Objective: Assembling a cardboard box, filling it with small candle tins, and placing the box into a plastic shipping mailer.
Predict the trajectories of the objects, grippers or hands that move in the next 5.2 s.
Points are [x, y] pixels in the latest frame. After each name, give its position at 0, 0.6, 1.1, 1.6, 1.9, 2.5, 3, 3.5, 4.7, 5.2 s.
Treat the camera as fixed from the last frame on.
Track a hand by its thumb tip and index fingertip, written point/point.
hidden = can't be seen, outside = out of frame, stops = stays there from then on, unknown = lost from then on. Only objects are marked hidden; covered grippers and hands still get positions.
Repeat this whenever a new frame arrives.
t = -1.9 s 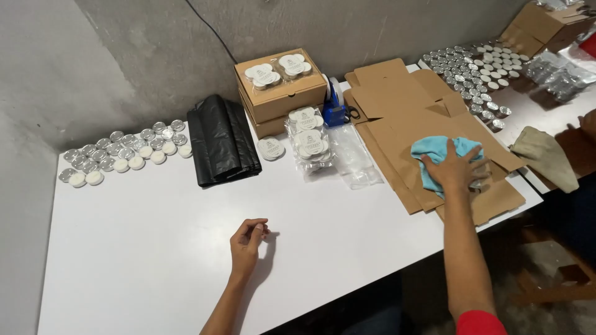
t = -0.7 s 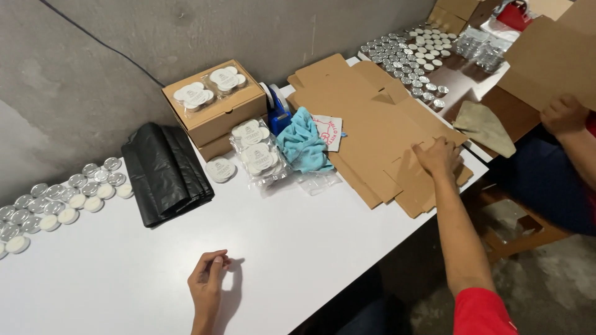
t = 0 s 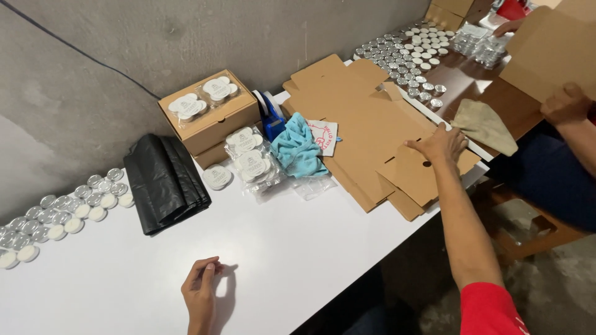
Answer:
brown cardboard mailer box: [384, 126] [396, 118] [331, 166] [252, 225] [195, 267] [180, 318] [190, 308] [167, 307] [150, 307] [157, 302]
left hand: [211, 265]/[219, 261] [212, 266]/[220, 261] [212, 263]/[220, 259] [179, 300]/[215, 245] outside outside outside outside outside outside
right hand: [404, 141]/[442, 127] [452, 115]/[475, 109] unknown

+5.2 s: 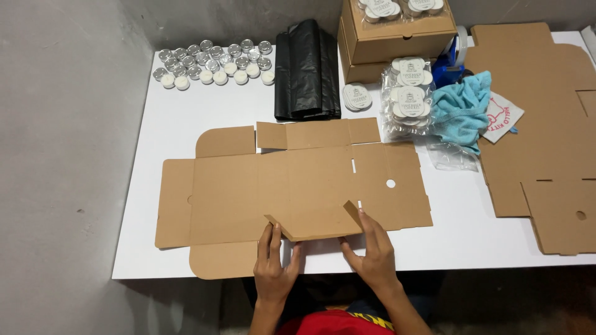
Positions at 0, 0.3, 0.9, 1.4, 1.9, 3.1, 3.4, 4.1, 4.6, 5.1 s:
left hand: [295, 242]/[277, 226] [292, 244]/[277, 226] [253, 180]/[246, 169] [296, 141]/[283, 124] [285, 138]/[293, 129] [283, 142]/[295, 133] [282, 142]/[294, 132] [282, 142]/[295, 133] [280, 142]/[294, 133] [286, 146]/[300, 140]
right hand: [345, 239]/[360, 213] [348, 238]/[362, 217] [345, 240]/[365, 212] [345, 240]/[365, 214] [344, 239]/[363, 212] [362, 215]/[382, 172] [340, 168]/[363, 119] [356, 163]/[362, 139] [385, 169]/[423, 160] [413, 185]/[425, 172]

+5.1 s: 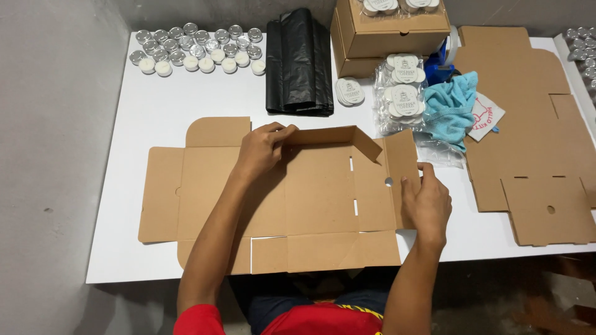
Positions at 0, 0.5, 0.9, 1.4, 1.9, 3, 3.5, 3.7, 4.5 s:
brown cardboard mailer box: [284, 191] [282, 191] [286, 186] [282, 183] [284, 183] [281, 183] [280, 182] stops
left hand: [280, 138]/[295, 132] [288, 142]/[298, 130] [281, 143]/[298, 125] [284, 143]/[302, 126] [287, 143]/[303, 125] [283, 158]/[286, 124] stops
right hand: [407, 179]/[418, 166] [377, 205]/[384, 165] [376, 272]/[387, 212] [358, 247]/[372, 240] [369, 232]/[374, 215] [348, 227]/[365, 220] [354, 238]/[363, 218] [362, 228]/[365, 213] [352, 221]/[350, 206]

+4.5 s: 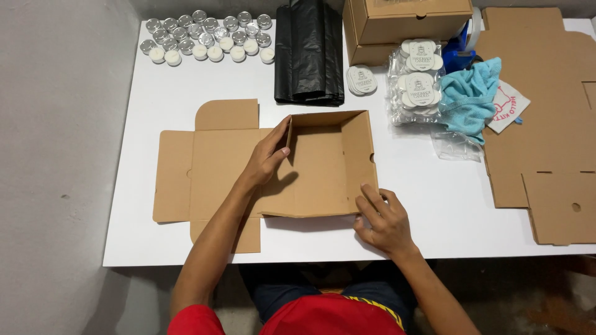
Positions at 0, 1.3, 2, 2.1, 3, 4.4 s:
brown cardboard mailer box: [282, 172] [283, 173] [296, 175] [305, 176] [312, 180] [312, 180]
clear pack of candle tins: [419, 89] [419, 89] [419, 89] [419, 89] [436, 80] [379, 200]
left hand: [287, 149]/[290, 114] [295, 152]/[290, 115] [285, 155]/[281, 121] [292, 177]/[279, 137] [300, 194]/[287, 157] [301, 193]/[287, 156]
right hand: [358, 215]/[357, 200] [386, 194]/[353, 178] [383, 160]/[378, 159] [394, 163]/[385, 161] [414, 95]/[455, 56] [419, 99]/[442, 92]

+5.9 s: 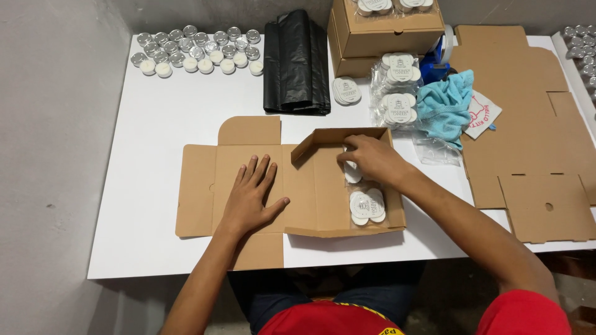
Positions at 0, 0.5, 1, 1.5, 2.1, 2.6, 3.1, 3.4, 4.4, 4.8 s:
clear pack of candle tins: [398, 108] [398, 108] [406, 107] [338, 176] [328, 208] stops
clear pack of candle tins: hidden hidden hidden [396, 111] [396, 111] [396, 109] [414, 94] [329, 153] [324, 163] [324, 163]
left hand: [289, 201]/[276, 165] [290, 201]/[276, 166] [289, 201]/[276, 166] [288, 202]/[275, 165] [288, 202]/[275, 165] [290, 201]/[276, 165] [289, 202]/[276, 166] [290, 202]/[276, 166] [258, 182]/[258, 162] [258, 182]/[258, 163]
right hand: [353, 162]/[344, 164] [367, 137]/[365, 130] [408, 108]/[428, 97] [346, 168]/[333, 148] [336, 207]/[317, 205] [391, 111]/[418, 108] [416, 96]/[432, 76] [329, 153]/[320, 135] [388, 89]/[390, 79] [411, 68]/[424, 66]

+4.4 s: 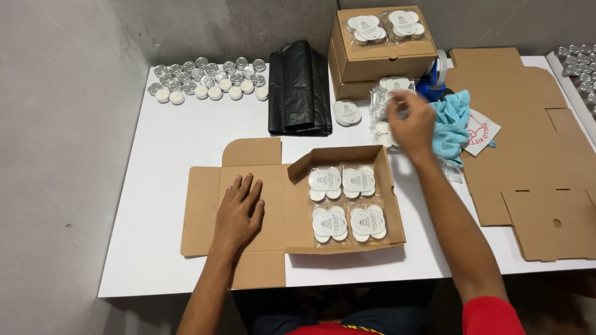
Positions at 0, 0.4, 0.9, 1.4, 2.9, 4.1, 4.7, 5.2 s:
clear pack of candle tins: [395, 89] [400, 86] [376, 163] [367, 220] stops
clear pack of candle tins: hidden hidden [393, 96] [393, 96] [360, 158] [362, 176] [362, 176] hidden
clear pack of candle tins: hidden hidden hidden hidden [390, 102] [391, 97] [370, 121] [325, 181]
left hand: [262, 201]/[261, 182] [261, 201]/[261, 183] [240, 194]/[237, 179] stops
right hand: [384, 110]/[385, 101] [407, 90]/[420, 87] [384, 163]/[369, 132] [368, 209]/[356, 198] [364, 155]/[355, 134] [390, 102]/[414, 96] [373, 127]/[377, 96] [332, 180]/[319, 162]

